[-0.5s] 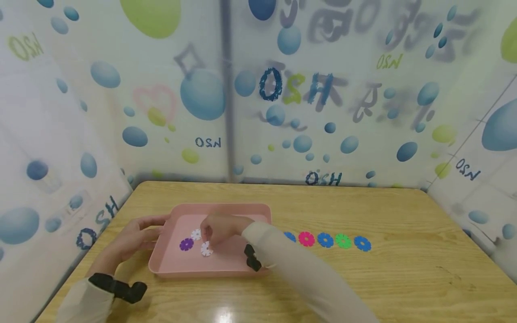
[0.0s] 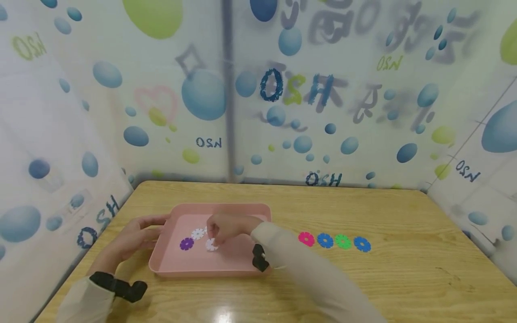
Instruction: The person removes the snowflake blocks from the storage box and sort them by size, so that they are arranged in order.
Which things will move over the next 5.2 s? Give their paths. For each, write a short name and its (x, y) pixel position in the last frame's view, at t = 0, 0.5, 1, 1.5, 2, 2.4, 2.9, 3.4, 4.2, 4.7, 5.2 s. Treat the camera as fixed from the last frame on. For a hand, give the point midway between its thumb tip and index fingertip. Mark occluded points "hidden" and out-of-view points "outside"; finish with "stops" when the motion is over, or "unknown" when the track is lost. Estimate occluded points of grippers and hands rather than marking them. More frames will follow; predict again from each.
small white snowflake block: (212, 244) (236, 232) (274, 221) (309, 219) (358, 231) (377, 241) (380, 245) stops
right hand: (208, 242) (232, 229) (270, 219) (306, 219) (355, 230) (373, 240) (375, 243) (376, 245) (361, 227) (322, 222) (281, 219)

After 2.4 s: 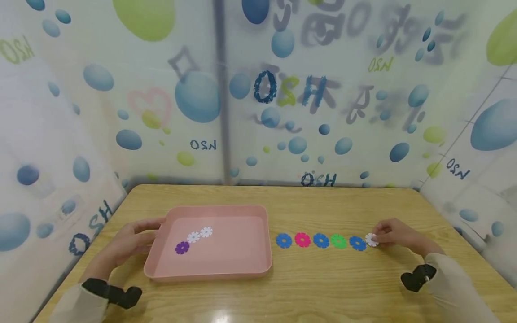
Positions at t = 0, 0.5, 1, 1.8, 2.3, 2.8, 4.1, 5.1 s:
right hand: (367, 238) (370, 242) (371, 244) (356, 226) (317, 222) (276, 220) (204, 231) (205, 232)

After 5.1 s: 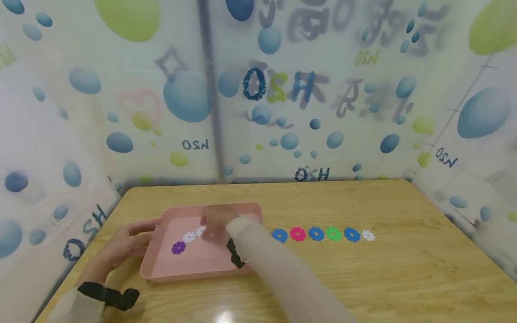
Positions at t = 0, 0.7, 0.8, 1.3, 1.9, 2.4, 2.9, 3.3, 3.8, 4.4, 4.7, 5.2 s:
small white snowflake block: (201, 231) (200, 231) (199, 231) (200, 231) (201, 221) (234, 222) (295, 223) (340, 224) (378, 231) (381, 235) stops
right hand: (200, 231) (198, 231) (198, 231) (198, 231) (198, 219) (229, 219) (290, 221) (336, 222) (374, 229) (378, 233) (379, 231) (357, 215)

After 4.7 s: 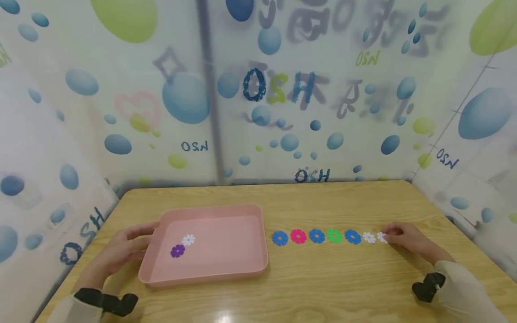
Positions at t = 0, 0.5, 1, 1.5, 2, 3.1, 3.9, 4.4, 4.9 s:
right hand: (380, 233) (358, 217) (288, 223) (245, 224) (213, 228) (181, 238) (190, 239) unknown

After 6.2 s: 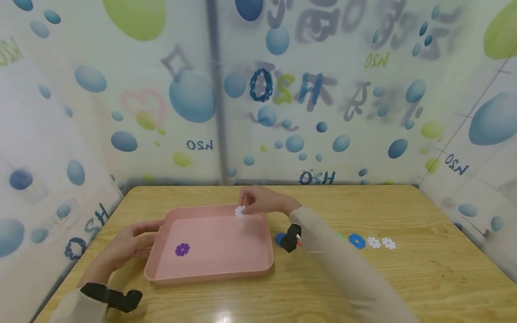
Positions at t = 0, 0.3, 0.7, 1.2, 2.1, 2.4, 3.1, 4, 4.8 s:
small white snowflake block: (241, 212) (267, 207) (311, 199) (345, 204) (404, 238) (408, 245) stops
right hand: (237, 210) (264, 205) (308, 198) (343, 202) (400, 237) (403, 242) (398, 240) (401, 235) (309, 228)

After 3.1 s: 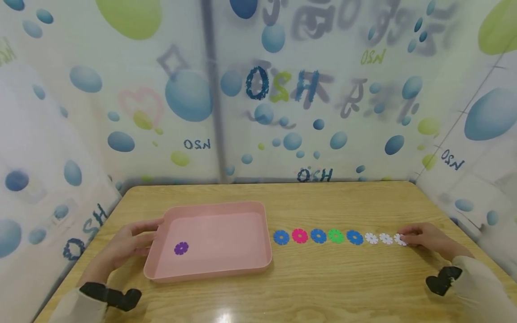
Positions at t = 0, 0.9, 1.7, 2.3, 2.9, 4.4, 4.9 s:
right hand: (395, 236) (398, 231) (307, 225) (252, 235) (219, 242) (180, 249) (184, 246)

